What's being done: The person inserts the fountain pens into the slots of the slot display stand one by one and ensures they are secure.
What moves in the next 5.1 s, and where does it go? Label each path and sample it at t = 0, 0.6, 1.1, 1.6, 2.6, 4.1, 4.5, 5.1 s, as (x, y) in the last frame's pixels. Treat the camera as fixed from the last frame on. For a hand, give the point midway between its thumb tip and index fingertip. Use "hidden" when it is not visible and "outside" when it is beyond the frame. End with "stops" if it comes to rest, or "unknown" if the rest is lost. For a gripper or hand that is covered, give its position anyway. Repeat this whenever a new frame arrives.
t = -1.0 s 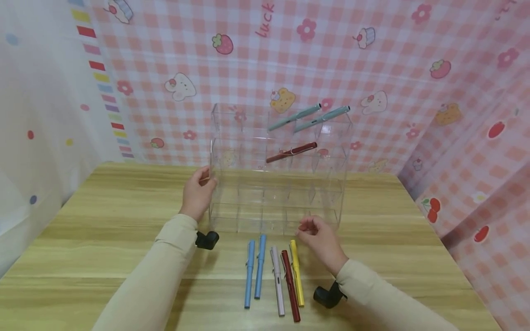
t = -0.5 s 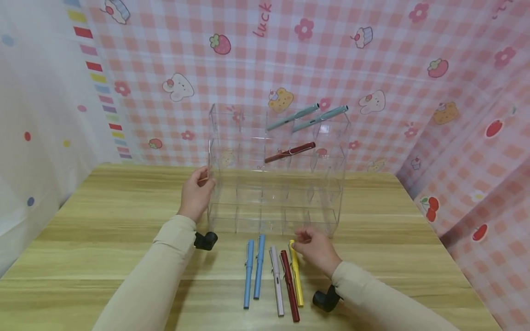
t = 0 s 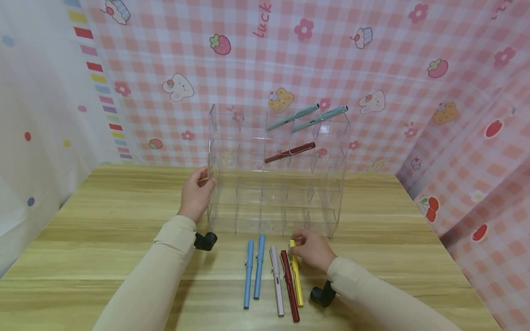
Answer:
yellow fountain pen: (296, 273) (297, 273) (301, 274) (306, 270) (316, 222) (344, 148) (335, 147) (320, 151)
right hand: (289, 241) (287, 243) (288, 246) (293, 237) (319, 191) (364, 140) (356, 140) (338, 142)

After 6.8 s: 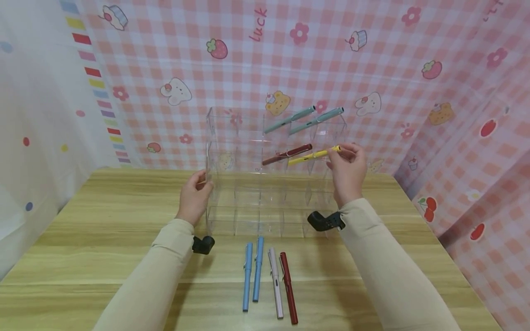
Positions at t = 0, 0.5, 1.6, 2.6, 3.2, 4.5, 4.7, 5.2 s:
dark red fountain pen: (289, 288) (289, 288) (289, 288) (289, 288) (289, 288) (295, 269) (298, 256) (302, 226)
right hand: (331, 147) (340, 163) (295, 227) (280, 251) (276, 256) (290, 234) (297, 222) (312, 197)

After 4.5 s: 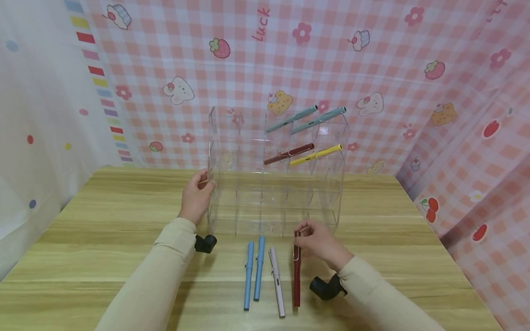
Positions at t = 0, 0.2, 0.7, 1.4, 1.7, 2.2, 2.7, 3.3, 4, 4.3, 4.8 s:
dark red fountain pen: (296, 268) (299, 256) (304, 225) (306, 191) (306, 182) (298, 182) (292, 183) (289, 186) stops
right hand: (292, 233) (298, 221) (314, 197) (328, 177) (328, 175) (317, 175) (308, 177) (303, 179) (300, 178) (302, 179) (310, 190)

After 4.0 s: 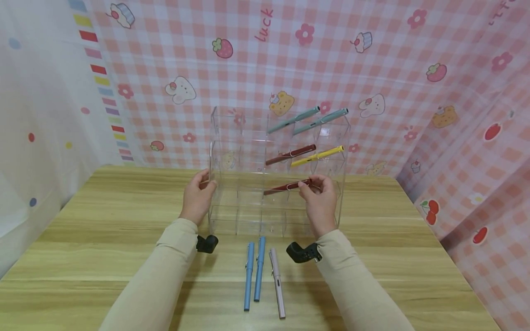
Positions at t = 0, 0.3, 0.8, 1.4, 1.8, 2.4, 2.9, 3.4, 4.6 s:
right hand: (301, 179) (303, 180) (312, 191) (300, 220) (288, 235) (273, 247) (268, 250) (266, 253) (271, 251)

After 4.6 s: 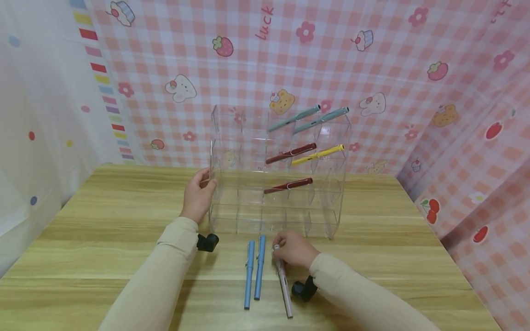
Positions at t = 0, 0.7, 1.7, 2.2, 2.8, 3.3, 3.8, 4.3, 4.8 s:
pale lilac fountain pen: (283, 281) (291, 260) (316, 216) (331, 197) (338, 182) (335, 181) (325, 184) (318, 185) (315, 186)
right hand: (272, 249) (288, 225) (326, 190) (347, 178) (358, 170) (351, 173) (340, 176) (333, 179) (328, 180)

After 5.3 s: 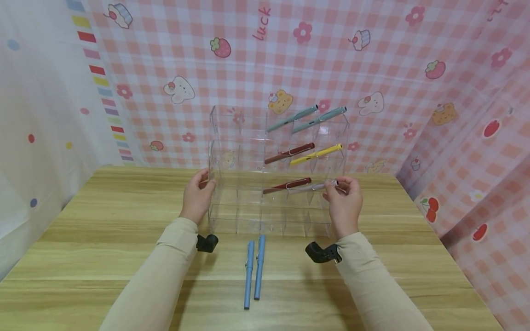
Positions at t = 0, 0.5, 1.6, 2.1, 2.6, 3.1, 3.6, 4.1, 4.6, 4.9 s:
right hand: (327, 180) (327, 181) (319, 207) (302, 221) (285, 228) (272, 232) (263, 236) (258, 239) stops

